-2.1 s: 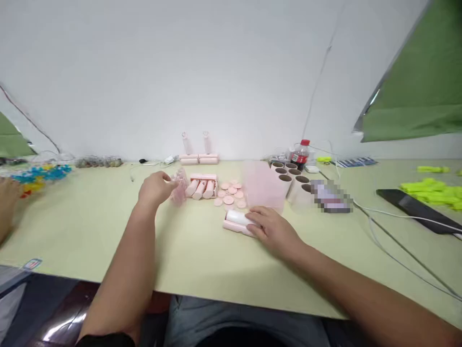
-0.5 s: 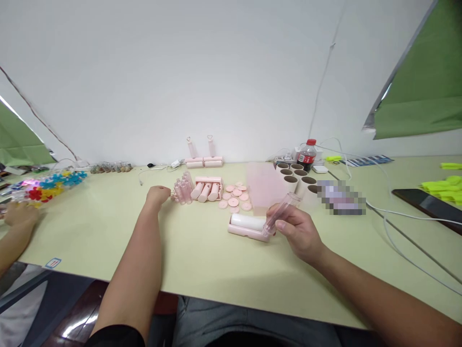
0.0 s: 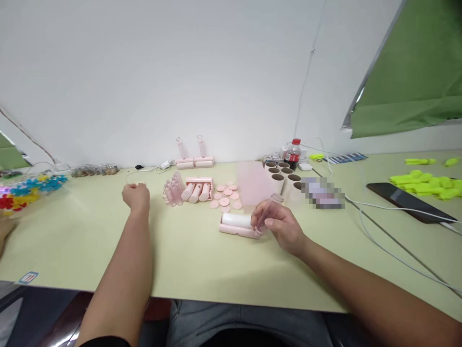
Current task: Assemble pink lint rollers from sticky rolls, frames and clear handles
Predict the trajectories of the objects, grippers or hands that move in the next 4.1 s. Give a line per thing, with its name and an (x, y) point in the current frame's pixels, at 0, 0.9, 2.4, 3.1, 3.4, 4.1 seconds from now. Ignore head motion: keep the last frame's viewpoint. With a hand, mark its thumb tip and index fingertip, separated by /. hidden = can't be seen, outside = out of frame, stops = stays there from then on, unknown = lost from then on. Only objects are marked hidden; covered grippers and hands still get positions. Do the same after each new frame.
pink roller frame with white roll fitted: (239, 226) (239, 226) (239, 226) (236, 223) (242, 229) (265, 204)
clear pink handle: (269, 212) (242, 221) (239, 223) (225, 200) (227, 205) (237, 211)
right hand: (262, 220)/(256, 216) (244, 230)/(244, 232) (245, 224)/(241, 222) (242, 228)/(237, 221) (246, 243)/(235, 214) (261, 210)/(259, 195)

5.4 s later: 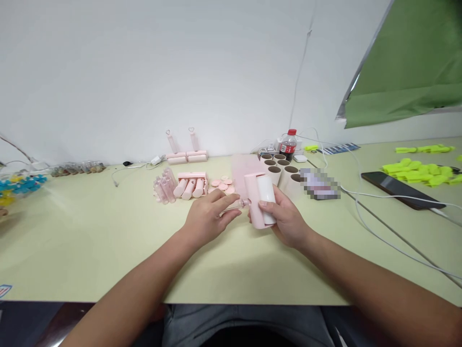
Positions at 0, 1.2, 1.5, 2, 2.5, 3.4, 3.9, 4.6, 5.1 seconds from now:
pink roller frame with white roll fitted: (261, 200) (255, 203) (255, 205) (255, 206) (206, 164) (213, 169) (237, 181) (233, 177) (250, 193)
clear pink handle: (237, 204) (234, 207) (234, 208) (235, 208) (199, 189) (205, 193) (221, 195) (217, 193) (228, 200)
translucent pink roller cover: hidden hidden hidden hidden hidden (249, 179) (278, 169) (305, 155) (292, 186)
left hand: (239, 211)/(237, 198) (234, 212)/(237, 204) (235, 213)/(238, 205) (236, 213)/(239, 205) (209, 181)/(210, 182) (213, 185)/(213, 187) (228, 198)/(225, 193) (225, 193)/(222, 187) (234, 205)/(235, 194)
right hand: (257, 201)/(255, 189) (250, 202)/(250, 194) (251, 204)/(251, 195) (249, 206)/(249, 195) (268, 190)/(265, 181) (250, 196)/(246, 197) (271, 195)/(266, 179) (307, 179)/(348, 143) (299, 173)/(319, 152)

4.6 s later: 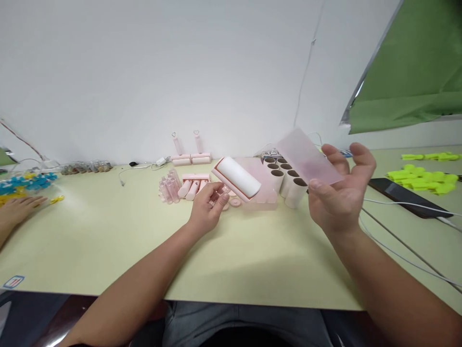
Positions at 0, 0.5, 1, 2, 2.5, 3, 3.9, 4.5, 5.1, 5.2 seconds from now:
pink roller frame with white roll fitted: (237, 179) (253, 195) (260, 205) (241, 179) (218, 167) (221, 172) (234, 162) (198, 133) (178, 161) (179, 161)
clear pink handle: (221, 194) (232, 202) (237, 208) (225, 193) (234, 207) (236, 205) (241, 196) (188, 112) (175, 146) (176, 146)
translucent pink roller cover: (308, 159) (295, 189) (278, 203) (242, 172) (219, 163) (220, 165) (233, 156) (198, 137) (177, 164) (179, 164)
left hand: (228, 195)/(225, 188) (236, 207)/(238, 196) (240, 215)/(244, 205) (230, 194)/(230, 188) (228, 188)/(232, 189) (244, 200)/(239, 199) (235, 206)/(238, 205) (193, 117)/(190, 111) (177, 146)/(172, 144) (177, 146)/(173, 145)
right hand: (309, 183)/(351, 148) (302, 176)/(322, 156) (272, 188)/(281, 170) (269, 190)/(260, 188) (239, 232)/(231, 238) (235, 227)/(240, 237) (241, 219)/(240, 231) (254, 219)/(243, 206) (251, 221)/(242, 208) (251, 220)/(242, 209)

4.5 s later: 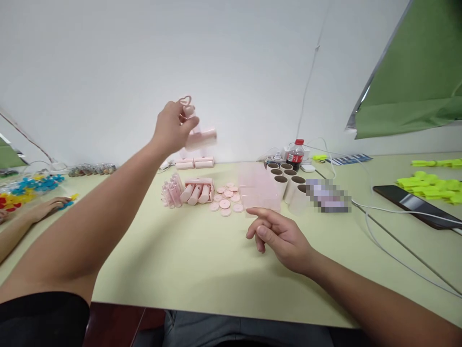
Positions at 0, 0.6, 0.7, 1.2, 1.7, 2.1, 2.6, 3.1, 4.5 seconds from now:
pink roller frame with white roll fitted: (201, 139) (181, 165) stops
clear pink handle: (191, 118) (178, 150) stops
translucent pink roller cover: (201, 142) (180, 167) stops
white sticky roll: (300, 199) (300, 199) (300, 199) (300, 199) (300, 199) (300, 199) (300, 200) (272, 199) (247, 231)
left hand: (196, 122)/(194, 117) (180, 150)/(175, 148) (180, 150)/(176, 148) (183, 151)/(176, 150) (190, 154)/(185, 148) (256, 172)/(259, 174) (299, 195)/(298, 198) (254, 198)/(247, 203) (240, 209)/(240, 205)
right hand: (257, 227)/(245, 212) (253, 228)/(244, 215) (254, 228)/(245, 215) (254, 231)/(245, 219) (249, 235)/(240, 226) (242, 236)/(236, 228) (242, 238)/(234, 233) (267, 209)/(271, 190) (243, 234)/(241, 224)

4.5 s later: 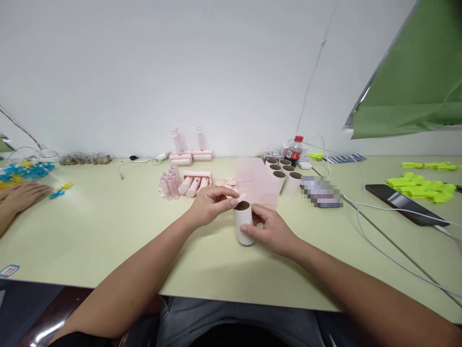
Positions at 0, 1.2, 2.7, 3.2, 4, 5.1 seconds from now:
white sticky roll: (244, 224) (248, 218) (250, 220) (249, 219) (257, 210) (253, 194)
round pink end cap: (238, 199) (242, 200) (244, 202) (245, 201) (269, 193) (275, 198)
left hand: (239, 201)/(239, 198) (235, 201)/(236, 181) (243, 218)/(245, 197) (243, 218)/(246, 198) (225, 193)/(225, 195) (233, 191)/(227, 183)
right hand: (240, 226)/(238, 217) (243, 220)/(240, 208) (242, 220)/(241, 210) (243, 219)/(241, 209) (263, 201)/(269, 194) (264, 196)/(266, 193)

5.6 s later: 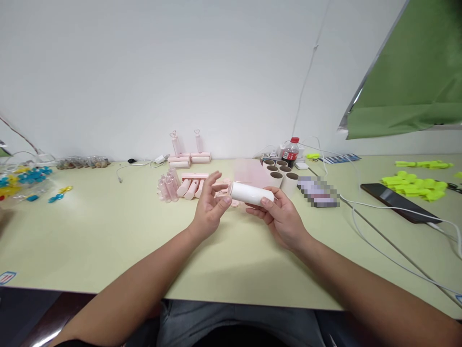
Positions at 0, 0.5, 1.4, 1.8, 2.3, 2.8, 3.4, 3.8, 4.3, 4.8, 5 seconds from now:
white sticky roll: (252, 195) (254, 193) (267, 194) (267, 198) (263, 200) (268, 196) (265, 197) (256, 207) (257, 209) (258, 212) (257, 215)
round pink end cap: (274, 198) (275, 197) (291, 190) (277, 182) (273, 184) (280, 181) (276, 181) (259, 186) (263, 197) (267, 202) (259, 208)
round pink end cap: (231, 190) (233, 187) (243, 197) (257, 215) (253, 215) (255, 211) (254, 214) (253, 229) (249, 224) hidden hidden
pink roller frame: (195, 176) (195, 176) (195, 176) (195, 176) (196, 175) (198, 157) (248, 207) (241, 208) (241, 204) (248, 204) (241, 212)
left hand: (230, 196)/(221, 175) (236, 202)/(232, 185) (245, 223)/(252, 200) (245, 230)/(241, 224) (195, 179)/(200, 170) (200, 163)/(202, 157) (249, 209)/(244, 182) (245, 208)/(241, 183) (243, 212)/(241, 184) (246, 215)/(243, 188) (255, 226)/(249, 197)
right hand: (262, 197)/(263, 192) (264, 194)/(267, 191) (266, 198)/(282, 177) (267, 193)/(276, 176) (257, 203)/(274, 175) (262, 201)/(281, 174) (262, 200)/(277, 175) (255, 209)/(258, 185) (260, 205)/(244, 194) (264, 202)/(243, 202) (254, 212)/(242, 204)

